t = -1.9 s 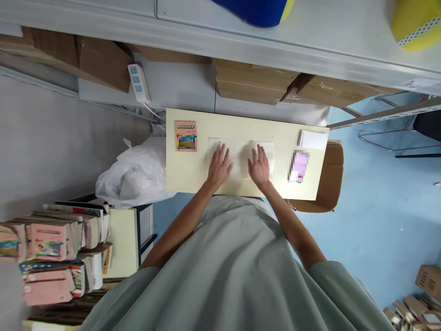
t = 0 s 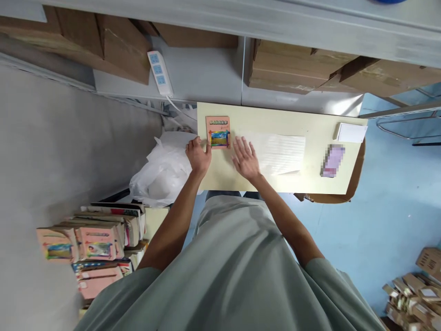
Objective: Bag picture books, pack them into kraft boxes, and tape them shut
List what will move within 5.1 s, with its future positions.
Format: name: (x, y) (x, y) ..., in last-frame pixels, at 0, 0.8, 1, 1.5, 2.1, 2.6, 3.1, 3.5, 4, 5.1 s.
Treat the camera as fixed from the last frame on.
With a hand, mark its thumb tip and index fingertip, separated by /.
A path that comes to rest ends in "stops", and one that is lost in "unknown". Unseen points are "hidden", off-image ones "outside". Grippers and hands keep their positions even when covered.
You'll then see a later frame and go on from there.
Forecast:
small pink picture book: (218, 132) (259, 146) (282, 155) (280, 155) (278, 156) (277, 156) (274, 156) (276, 155) (275, 156) (259, 158)
translucent white wrapping bag: (269, 154) (269, 154) (269, 154) (269, 154) (269, 154) (270, 154) (280, 149) (280, 147) (279, 150) (259, 158)
left hand: (208, 142)/(201, 138) (252, 153)/(250, 156) (270, 161)/(270, 161) (271, 161)/(270, 161) (267, 161)/(266, 161) (265, 161)/(264, 160) (272, 167)/(271, 165) (287, 164)/(273, 159) (278, 168)/(277, 166) (254, 168)/(254, 173)
right hand: (234, 157)/(234, 142) (271, 154)/(264, 150) (290, 163)/(283, 161) (286, 162)/(284, 162) (294, 159)/(295, 161) (285, 159)/(287, 153) (278, 151)/(277, 149) (280, 141)/(283, 143) (289, 155)/(277, 151) (261, 138)/(259, 139)

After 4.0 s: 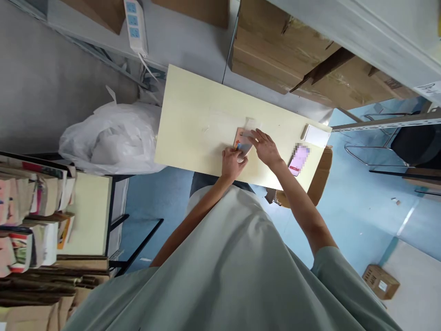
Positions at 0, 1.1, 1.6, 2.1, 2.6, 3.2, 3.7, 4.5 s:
small pink picture book: (242, 142) (227, 142) (232, 140) (231, 140) (218, 135) (206, 131) (186, 107) (185, 111)
translucent white wrapping bag: (246, 134) (226, 141) (231, 137) (232, 137) (218, 131) (205, 130) (185, 106) (185, 110)
left hand: (245, 157)/(245, 155) (221, 154)/(221, 159) (226, 155)/(230, 136) (226, 152)/(231, 135) (209, 145)/(211, 136) (191, 140)/(194, 130) (175, 126)/(181, 112) (128, 224)/(128, 216)
right hand: (257, 145)/(246, 140) (233, 123)/(232, 126) (240, 144)/(245, 137) (234, 146)/(236, 149) (217, 137)/(221, 140) (217, 140)/(220, 137) (196, 121)/(200, 116) (157, 182)/(159, 175)

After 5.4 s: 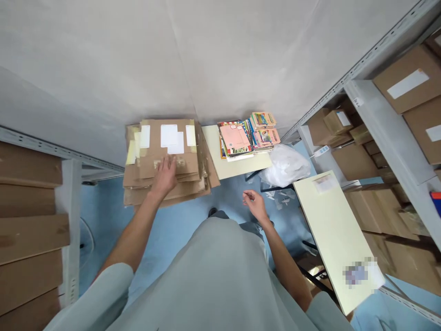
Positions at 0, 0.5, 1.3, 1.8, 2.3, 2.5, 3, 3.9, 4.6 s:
kraft box with white labels: (169, 149) (165, 145) (299, 194) (347, 222) (347, 223) (347, 221) (348, 220) (354, 221) (347, 222)
left hand: (175, 179)/(176, 159) (163, 163)/(170, 152) (294, 185)/(286, 181) (352, 212)/(339, 203) (348, 211)/(347, 208) (351, 205)/(344, 203) (354, 209)/(341, 202) (359, 217)/(361, 204) (348, 206)/(348, 207)
right hand: (243, 194)/(243, 194) (242, 196)/(242, 197) (338, 212)/(335, 205) (385, 252)/(374, 249) (376, 245)/(369, 240) (381, 242)/(370, 236) (379, 239)/(370, 234) (376, 246)/(380, 240) (376, 243)/(367, 239)

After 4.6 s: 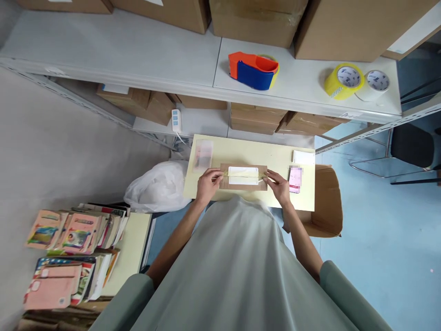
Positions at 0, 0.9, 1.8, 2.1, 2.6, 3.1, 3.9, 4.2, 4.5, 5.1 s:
orange and blue tape dispenser: (254, 71) (254, 71) (247, 74) (240, 135) (235, 170) (231, 180) (241, 178) (227, 174) (222, 174) (221, 177)
left hand: (221, 176)/(223, 175) (223, 165)/(227, 160) (209, 128)/(214, 117) (198, 162)/(200, 150) (200, 182)/(199, 168) (203, 182)/(206, 183) (208, 177)/(212, 181) (210, 172)/(214, 180) (219, 172)/(221, 178) (225, 180)/(220, 168)
right hand: (264, 178)/(264, 174) (265, 157)/(266, 150) (245, 89)/(253, 73) (240, 150)/(247, 131) (236, 186)/(239, 164) (235, 192)/(237, 171) (235, 180)/(258, 179) (221, 176)/(245, 174) (216, 174)/(239, 173) (215, 176)/(238, 175)

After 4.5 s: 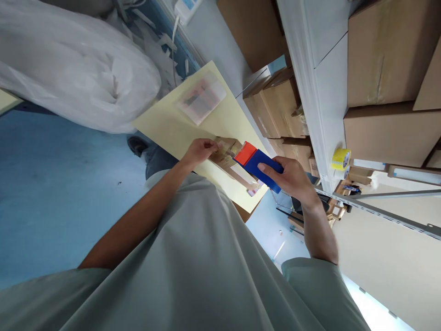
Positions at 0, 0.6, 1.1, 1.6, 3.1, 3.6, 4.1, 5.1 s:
kraft box with white labels: (231, 159) (231, 163) (233, 168) (235, 171) (235, 160) (237, 162) (263, 179) (251, 167)
orange and blue tape dispenser: (258, 165) (255, 167) (256, 177) (250, 177) (259, 191) (253, 184) (330, 141) (329, 114)
left hand: (223, 145)/(217, 151) (225, 159)/(225, 141) (226, 166)/(234, 158) (229, 172)/(232, 155) (223, 138)/(219, 137) (222, 139)/(218, 137) (317, 134)/(324, 125) (223, 144)/(219, 140)
right hand: (257, 163)/(269, 176) (254, 163)/(268, 177) (256, 174)/(267, 184) (248, 177)/(256, 184) (258, 190)/(260, 197) (253, 185)/(254, 190) (326, 152)/(331, 147) (250, 170)/(251, 173)

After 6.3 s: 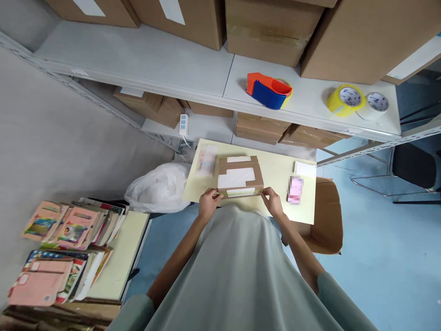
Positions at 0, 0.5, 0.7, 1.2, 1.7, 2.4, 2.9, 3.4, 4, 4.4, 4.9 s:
small pink picture book: (207, 162) (207, 162) (207, 162) (207, 162) (207, 162) (207, 162) (207, 158) (198, 152) (238, 160) (249, 157) (237, 171)
translucent white wrapping bag: (207, 161) (207, 161) (207, 161) (207, 161) (207, 161) (207, 161) (208, 157) (198, 150) (237, 158) (248, 156) (235, 170)
kraft box with white labels: (239, 176) (238, 182) (238, 179) (237, 174) (240, 175) (250, 173) (250, 173) (250, 173) (250, 173) (234, 171) (238, 176)
left hand: (221, 195)/(222, 193) (218, 185)/(220, 177) (217, 179)/(216, 171) (220, 179)/(214, 177) (212, 175)/(209, 180) (207, 165)/(198, 162) (206, 165)/(200, 161) (194, 156)/(190, 155) (235, 167)/(228, 162) (230, 175)/(230, 171) (228, 182)/(216, 159)
right hand: (260, 192)/(262, 194) (261, 178)/(261, 180) (260, 176)/(259, 175) (256, 180)/(259, 179) (266, 179)/(266, 186) (263, 186)/(266, 190) (265, 211)/(268, 216) (242, 169)/(244, 171) (248, 167)/(247, 164) (259, 161)/(254, 159) (250, 171)/(245, 169)

